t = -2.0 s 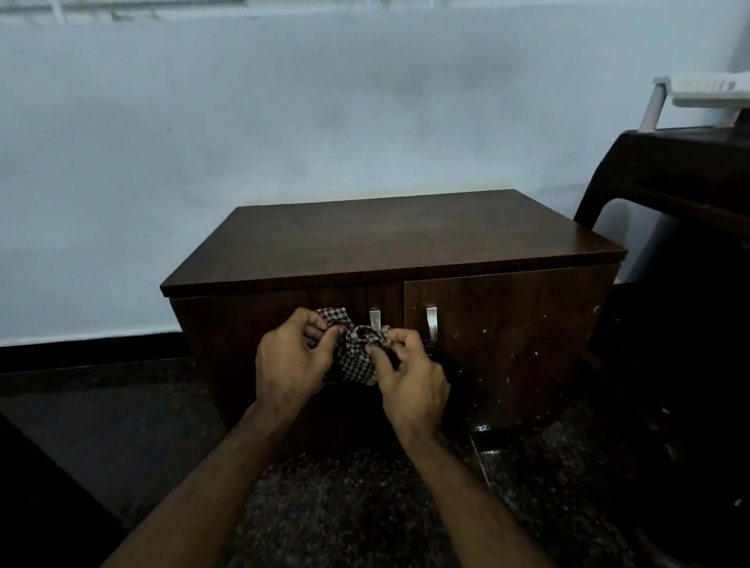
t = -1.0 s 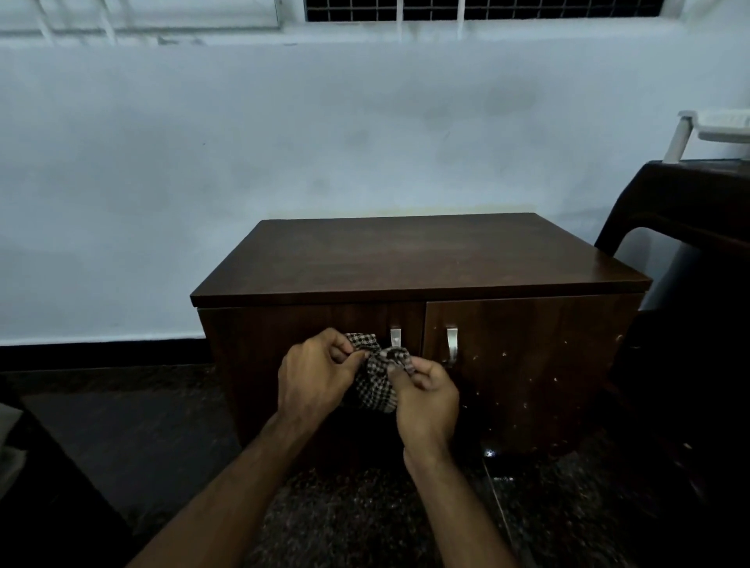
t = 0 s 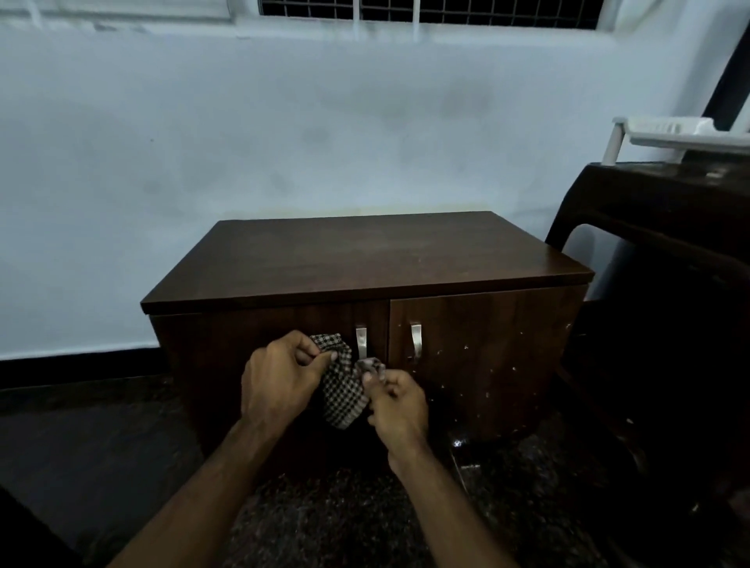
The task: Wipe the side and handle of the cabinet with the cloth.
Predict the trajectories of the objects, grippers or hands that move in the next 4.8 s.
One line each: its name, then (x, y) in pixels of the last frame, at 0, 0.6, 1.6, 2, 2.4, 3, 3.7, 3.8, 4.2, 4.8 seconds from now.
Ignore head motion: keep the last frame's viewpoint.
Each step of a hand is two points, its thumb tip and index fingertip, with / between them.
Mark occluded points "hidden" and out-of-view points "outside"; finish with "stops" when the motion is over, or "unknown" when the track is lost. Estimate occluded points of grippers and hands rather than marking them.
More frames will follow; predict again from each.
black and white checkered cloth: (343, 382) (342, 378) (379, 354) (379, 352) (416, 351) (397, 362) (401, 371) (405, 369) (402, 369) (398, 373)
left hand: (335, 350)/(316, 361) (333, 352)/(316, 359) (375, 330)/(366, 333) (376, 328)/(366, 330) (396, 334)/(385, 338) (400, 330)/(386, 335) (395, 340)/(385, 344) stops
right hand: (364, 370)/(369, 375) (362, 368)/(366, 355) (398, 359)/(401, 343) (398, 348)/(399, 334) (447, 328)/(452, 326) (411, 357)/(420, 345) (417, 365)/(421, 356) (419, 346)/(422, 345) (417, 348)/(421, 347) (416, 370)/(426, 365)

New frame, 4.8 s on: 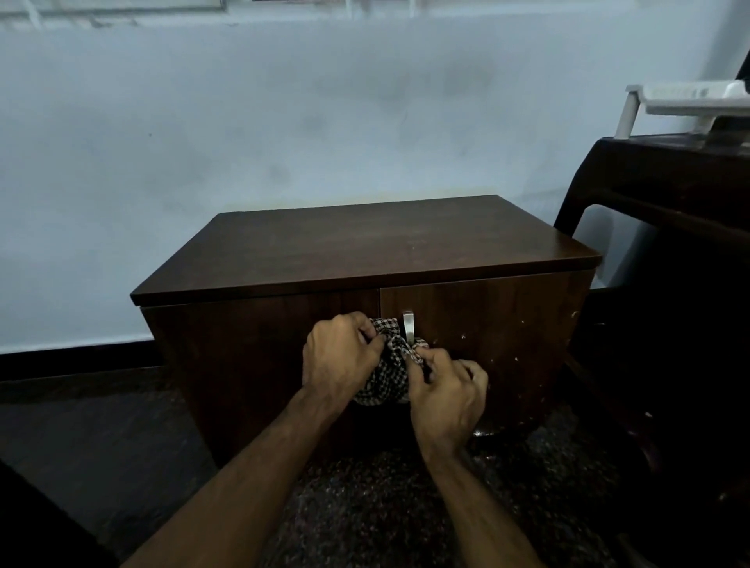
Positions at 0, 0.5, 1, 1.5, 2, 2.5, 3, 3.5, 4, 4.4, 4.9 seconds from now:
black and white checkered cloth: (390, 363) (397, 353) (401, 355) (402, 352) (400, 354) (405, 379) (419, 388) (411, 388) (408, 403) (404, 402) (403, 436)
left hand: (386, 332)/(377, 337) (379, 337)/(377, 338) (381, 336)/(377, 338) (381, 334)/(376, 337) (382, 335)/(377, 336) (391, 366)/(392, 373) (407, 384)/(405, 399) (403, 379)/(400, 387) (400, 383)/(394, 390) (390, 388)/(388, 395) (398, 436)/(396, 439)
right hand: (410, 361)/(420, 355) (409, 314)/(418, 317) (406, 316)/(406, 333) (407, 310)/(422, 346) (407, 311)/(424, 350) (413, 359)/(422, 349) (428, 369)/(435, 364) (422, 381)/(418, 365) (415, 382)/(428, 386) (414, 386)/(422, 383) (415, 439)/(419, 431)

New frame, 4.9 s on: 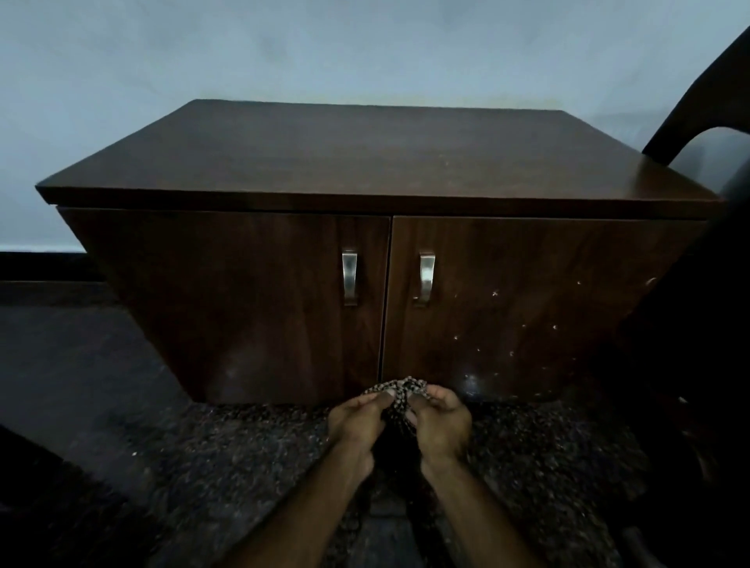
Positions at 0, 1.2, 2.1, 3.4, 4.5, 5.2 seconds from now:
black and white checkered cloth: (400, 395) (436, 394) (466, 392) (522, 400) (600, 329) (615, 307)
left hand: (394, 394)/(391, 397) (432, 381)/(426, 381) (458, 384)/(456, 383) (521, 389)/(515, 393) (585, 331)/(579, 330) (605, 308)/(609, 304)
right hand: (413, 399)/(419, 391) (453, 393)/(459, 387) (484, 392)/(485, 378) (562, 387)/(564, 381) (643, 289)/(664, 277) (662, 268)/(695, 252)

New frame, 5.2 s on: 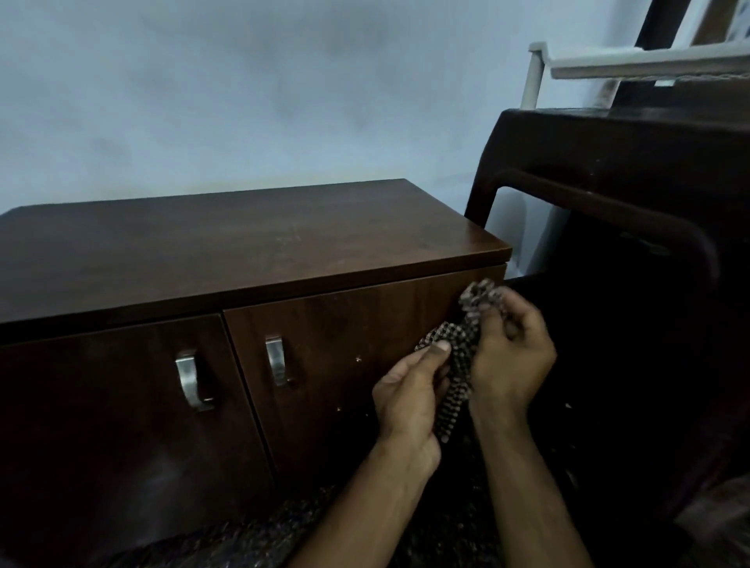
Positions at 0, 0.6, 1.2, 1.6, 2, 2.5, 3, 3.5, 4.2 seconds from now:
black and white checkered cloth: (461, 348) (462, 318) (395, 311) (361, 384) (316, 381) (304, 377) (307, 393) (336, 427) (376, 434)
left hand: (453, 350)/(455, 347) (450, 329)/(450, 327) (408, 340)/(421, 333) (354, 384)/(361, 383) (325, 411)/(333, 399) (313, 413)/(325, 405) (316, 422)/(326, 416) (322, 443)/(323, 438) (359, 435)/(357, 435)
right hand: (488, 305)/(505, 289) (496, 284)/(507, 263) (409, 299)/(403, 278) (377, 353)/(379, 338) (334, 373)/(324, 357) (318, 367)/(312, 350) (320, 382)/(308, 367) (354, 410)/(353, 402) (401, 413)/(409, 406)

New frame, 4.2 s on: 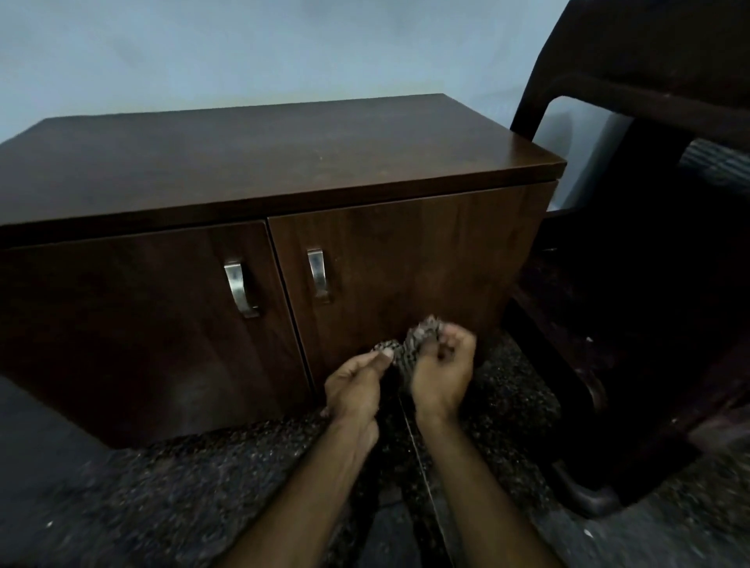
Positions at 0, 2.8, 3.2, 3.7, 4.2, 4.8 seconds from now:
black and white checkered cloth: (407, 351) (468, 290) (492, 243) (470, 323) (318, 380) (254, 434)
left hand: (391, 351)/(389, 351) (455, 297)/(452, 294) (482, 233)/(475, 232) (462, 323)/(459, 326) (274, 347)/(281, 342) (191, 418)/(211, 422)

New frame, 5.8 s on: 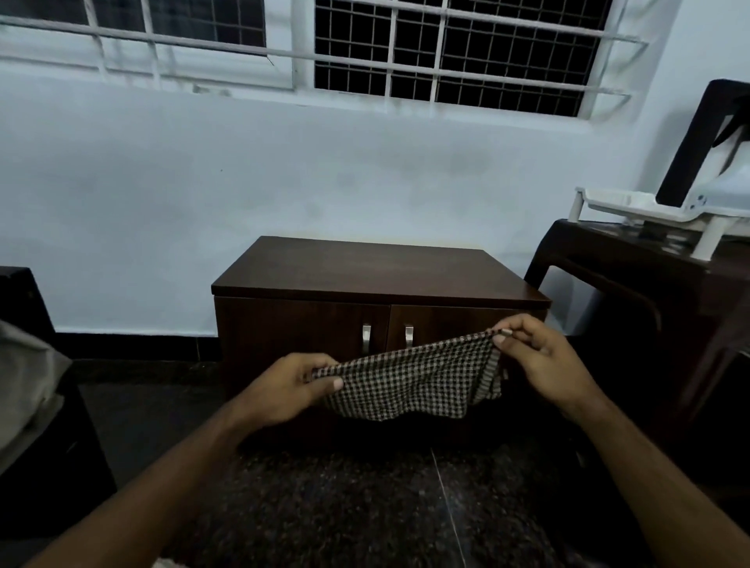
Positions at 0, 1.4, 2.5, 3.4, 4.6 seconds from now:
black and white checkered cloth: (416, 378) (415, 419) (401, 358) (405, 361) (407, 395)
left hand: (340, 381)/(347, 380) (389, 405)/(394, 400) (392, 347)/(394, 333) (395, 342)/(398, 328) (398, 383)/(401, 367)
right hand: (495, 339)/(490, 336) (431, 386)/(428, 378) (415, 336)/(415, 325) (409, 339)/(411, 334) (420, 371)/(414, 364)

